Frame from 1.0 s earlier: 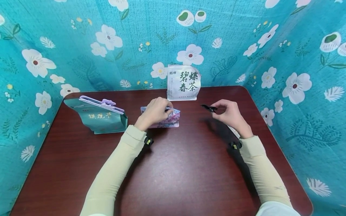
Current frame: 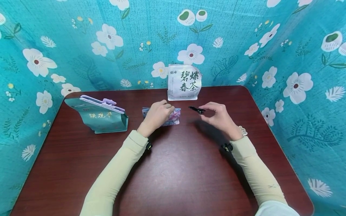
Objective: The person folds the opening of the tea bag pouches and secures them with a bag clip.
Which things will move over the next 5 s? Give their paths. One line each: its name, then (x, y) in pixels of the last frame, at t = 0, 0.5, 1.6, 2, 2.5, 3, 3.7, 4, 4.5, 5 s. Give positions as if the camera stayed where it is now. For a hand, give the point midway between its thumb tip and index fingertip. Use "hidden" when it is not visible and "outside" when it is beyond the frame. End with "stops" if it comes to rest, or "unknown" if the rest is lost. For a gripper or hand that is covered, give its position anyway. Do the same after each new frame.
black bag clip: (197, 110) (190, 111) (184, 108) (185, 108) (184, 109) (183, 110) (181, 110) (181, 110) (178, 110) (177, 109)
right hand: (203, 112) (196, 112) (190, 108) (191, 107) (190, 109) (191, 109) (188, 110) (188, 110) (185, 109) (184, 109)

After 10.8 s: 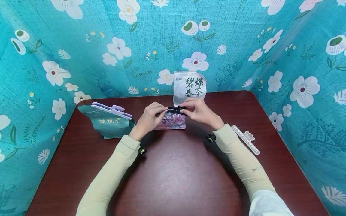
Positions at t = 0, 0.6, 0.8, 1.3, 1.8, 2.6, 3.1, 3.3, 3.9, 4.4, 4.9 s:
black bag clip: (177, 110) (175, 110) (176, 110) (176, 110) (176, 110) (178, 110) (178, 109) (175, 110) (165, 113) stops
pink and purple tea pouch: (168, 119) (168, 119) (168, 119) (168, 119) (168, 120) (168, 120) (168, 120) (165, 120) (155, 123) stops
left hand: (170, 110) (169, 109) (170, 108) (169, 110) (170, 110) (171, 109) (164, 109) (160, 110) (150, 114) (149, 115) (154, 115)
right hand: (182, 109) (181, 108) (181, 108) (182, 109) (183, 108) (181, 109) (179, 111) (176, 112) (166, 114) (164, 115) (165, 112)

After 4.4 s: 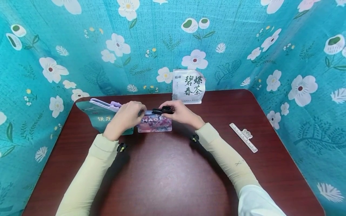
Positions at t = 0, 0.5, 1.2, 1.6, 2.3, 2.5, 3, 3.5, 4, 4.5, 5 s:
white tea pouch with green characters: (188, 87) (188, 87) (188, 87) (188, 87) (188, 88) (188, 89) (192, 95) (194, 103) (196, 110) stops
left hand: (148, 113) (154, 113) (170, 83) (175, 72) (180, 74) (180, 75) (181, 78) (186, 86) (188, 95) (187, 98) (188, 98)
right hand: (163, 113) (164, 110) (191, 88) (206, 76) (202, 75) (202, 76) (205, 80) (211, 90) (214, 98) (212, 101) (214, 102)

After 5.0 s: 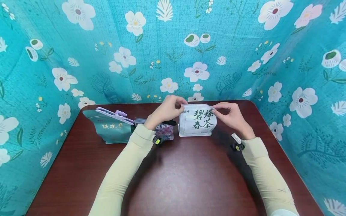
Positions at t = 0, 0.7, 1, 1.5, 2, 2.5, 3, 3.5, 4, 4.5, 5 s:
left hand: (190, 107) (204, 106) (214, 106) (216, 107) (215, 106) (216, 106) (215, 106) (215, 106) (216, 107) (211, 107) (209, 108)

